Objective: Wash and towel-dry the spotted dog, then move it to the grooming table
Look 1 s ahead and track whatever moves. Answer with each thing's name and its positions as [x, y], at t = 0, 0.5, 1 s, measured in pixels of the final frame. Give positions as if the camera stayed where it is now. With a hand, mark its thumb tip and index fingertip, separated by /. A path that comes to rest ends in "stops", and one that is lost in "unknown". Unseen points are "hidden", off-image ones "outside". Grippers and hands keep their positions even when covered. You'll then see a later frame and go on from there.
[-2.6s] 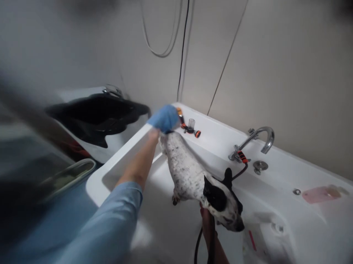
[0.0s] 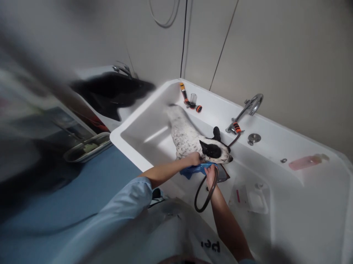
right hand: [212, 163]/[209, 165] [210, 161]/[205, 163] [205, 166]/[202, 164]

